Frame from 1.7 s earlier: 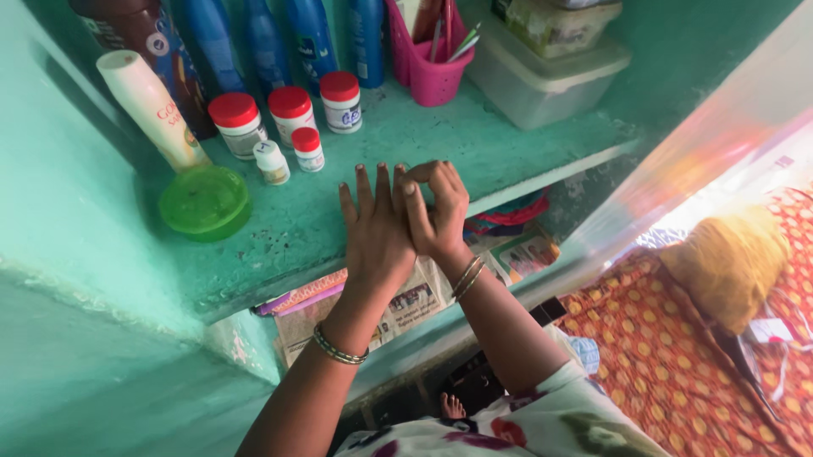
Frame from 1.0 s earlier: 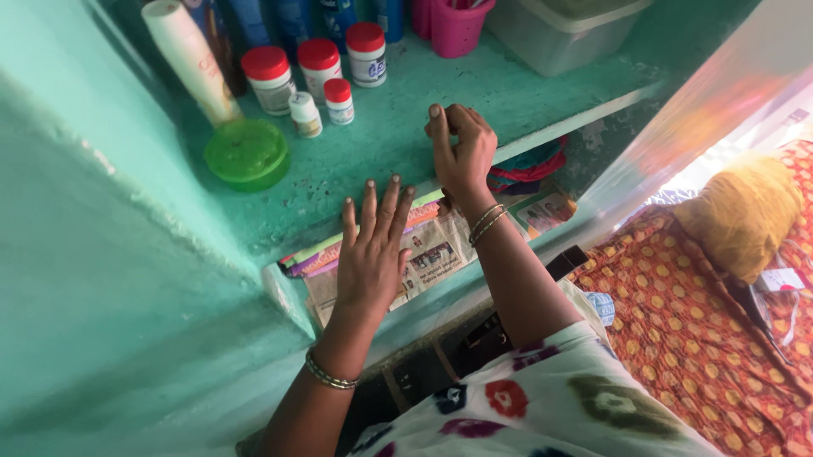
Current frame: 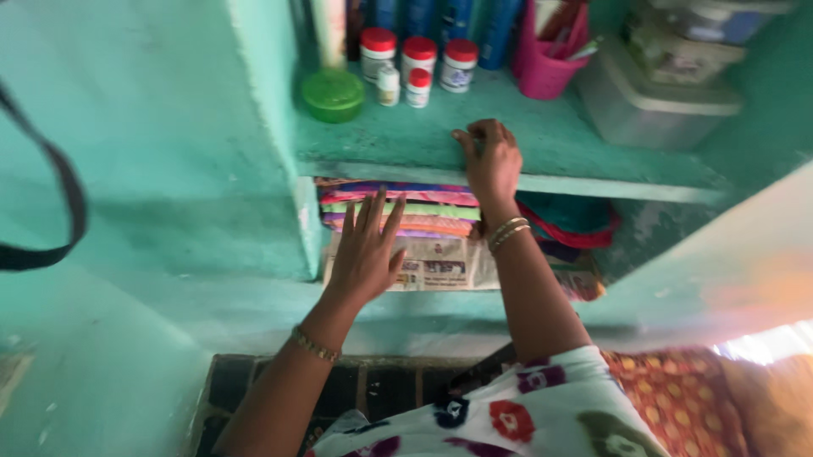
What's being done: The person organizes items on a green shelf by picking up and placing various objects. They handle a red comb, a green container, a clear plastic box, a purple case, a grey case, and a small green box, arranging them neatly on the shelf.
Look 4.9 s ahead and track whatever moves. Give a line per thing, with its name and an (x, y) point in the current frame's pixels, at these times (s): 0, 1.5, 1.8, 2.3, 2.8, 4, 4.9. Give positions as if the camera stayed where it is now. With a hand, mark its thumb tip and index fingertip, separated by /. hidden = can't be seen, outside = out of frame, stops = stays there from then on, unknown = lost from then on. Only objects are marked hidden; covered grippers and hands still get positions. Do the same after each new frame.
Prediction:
purple plastic case: hidden outside outside outside outside outside (225, 336)
left hand: (406, 249)/(402, 195) outside outside outside outside outside (2, 440)/outside
right hand: (456, 132)/(475, 133) outside outside outside outside outside (290, 358)/(297, 296)

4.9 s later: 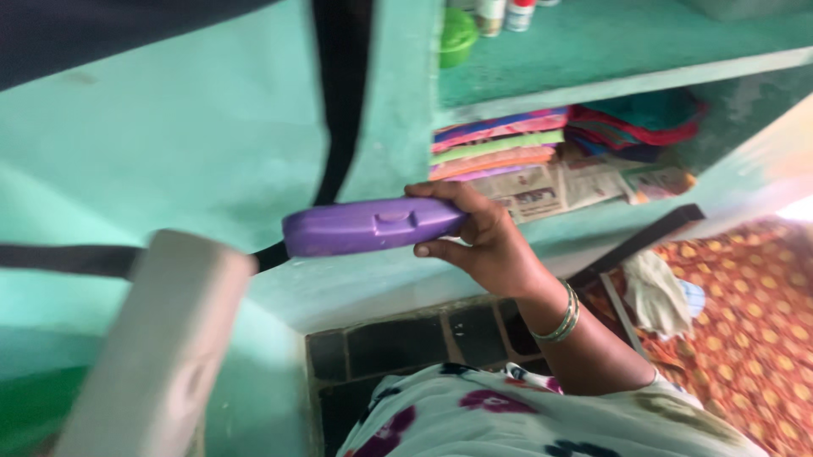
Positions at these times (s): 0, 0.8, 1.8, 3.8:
grey plastic case: (163, 349) (571, 164) (555, 59) outside
purple plastic case: (373, 226) (691, 147) (678, 78) hidden
left hand: (188, 358)/(86, 352) (519, 247)/(442, 209) (533, 127)/(486, 85) (592, 67)/(553, 16)
right hand: (418, 252)/(413, 191) (722, 178)/(715, 149) (704, 108)/(706, 88) outside

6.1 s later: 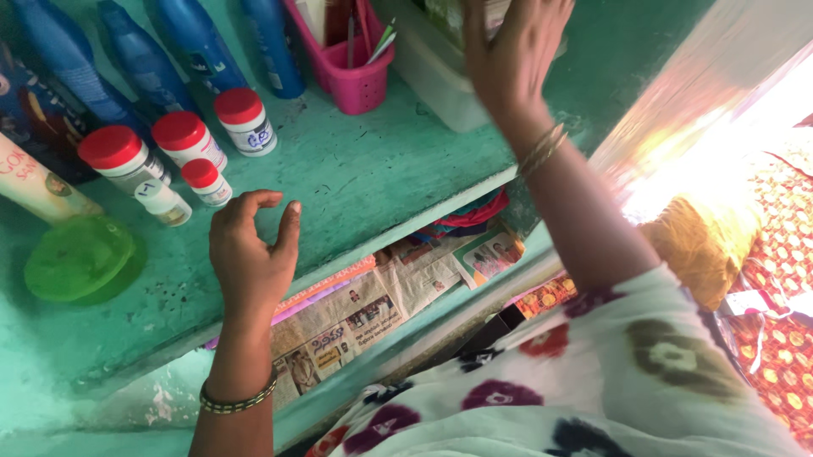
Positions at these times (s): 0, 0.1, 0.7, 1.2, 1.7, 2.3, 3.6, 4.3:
left hand: (297, 205)/(277, 198) (298, 205)/(277, 198) (305, 207)/(283, 197) (300, 209)/(276, 198) (298, 209)/(272, 199) (302, 231)/(272, 216) outside outside
right hand: (469, 12)/outside (442, 52)/(483, 8) (386, 164)/(389, 154) (384, 178)/(385, 165) (385, 193)/(381, 170) (378, 179)/(377, 158) outside outside

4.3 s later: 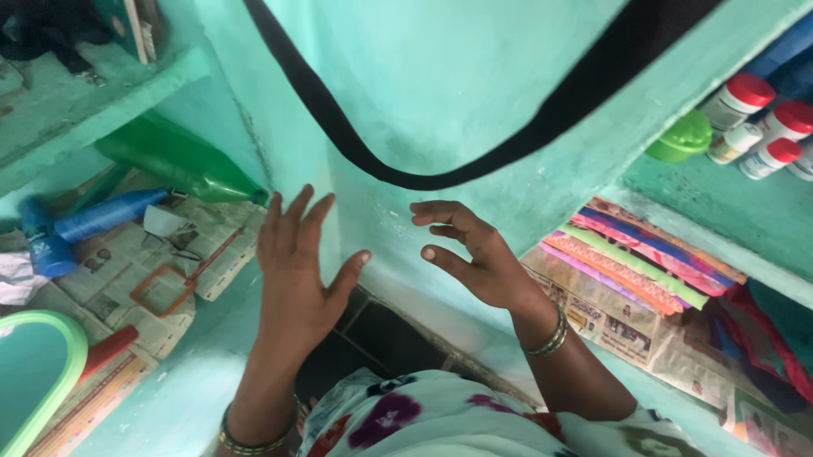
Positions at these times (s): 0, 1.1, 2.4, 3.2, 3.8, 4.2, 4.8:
small green bulb box: hidden outside outside (129, 177) (314, 244) (443, 318) (670, 428)
left hand: (365, 253)/(327, 195) outside outside (233, 242)/(176, 136) (362, 301)/(350, 190) (466, 358)/(472, 251) (667, 441)/(669, 333)
right hand: (423, 251)/(414, 217) outside outside (186, 205)/(234, 144) (355, 266)/(354, 249) (468, 332)/(467, 307) (683, 437)/(674, 405)

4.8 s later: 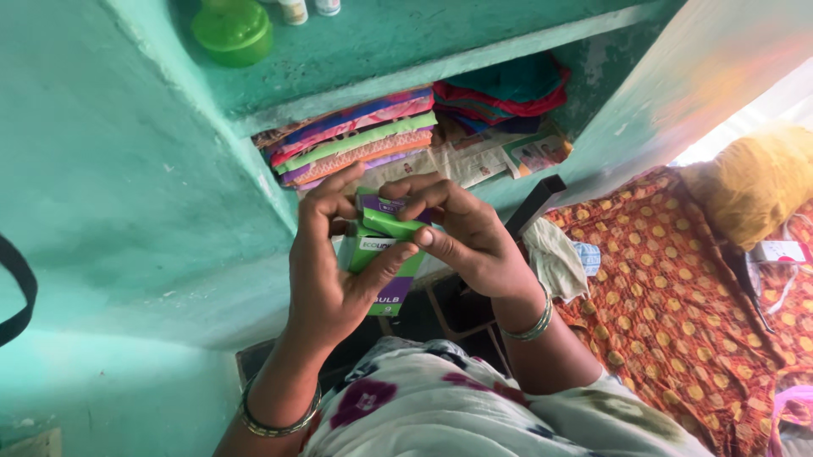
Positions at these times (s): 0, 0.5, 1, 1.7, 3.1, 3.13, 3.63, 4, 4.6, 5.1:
small green bulb box: (384, 254) (384, 199) (346, 157) (466, 66) outside outside outside outside stops
left hand: (413, 248)/(354, 178) (408, 208)/(364, 183) (379, 176)/(333, 142) (472, 96)/(433, 76) (475, 24)/(460, 4) (476, 23)/(461, 1) outside outside outside outside
right hand: (420, 234)/(404, 218) (415, 201)/(406, 188) (382, 166)/(375, 159) (479, 121)/(492, 45) (523, 8)/outside (522, 8)/outside (520, 9)/(548, 0) stops

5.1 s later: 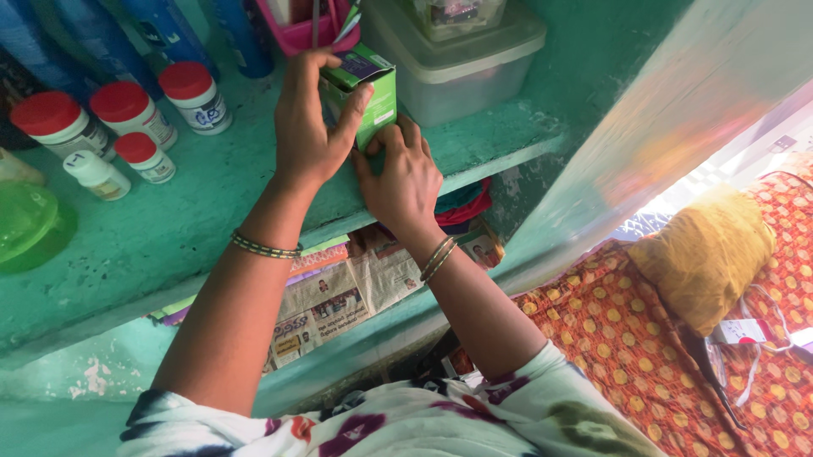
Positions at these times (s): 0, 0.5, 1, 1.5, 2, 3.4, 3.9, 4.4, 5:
left hand: (369, 87)/(335, 62) (373, 79)/(329, 48) (368, 88)/(330, 70) (346, 84)/(335, 65) (332, 74)/(354, 53) (346, 66)/(343, 60) (367, 74)/(346, 63) (350, 75)/(358, 53) (352, 88)/(369, 76)

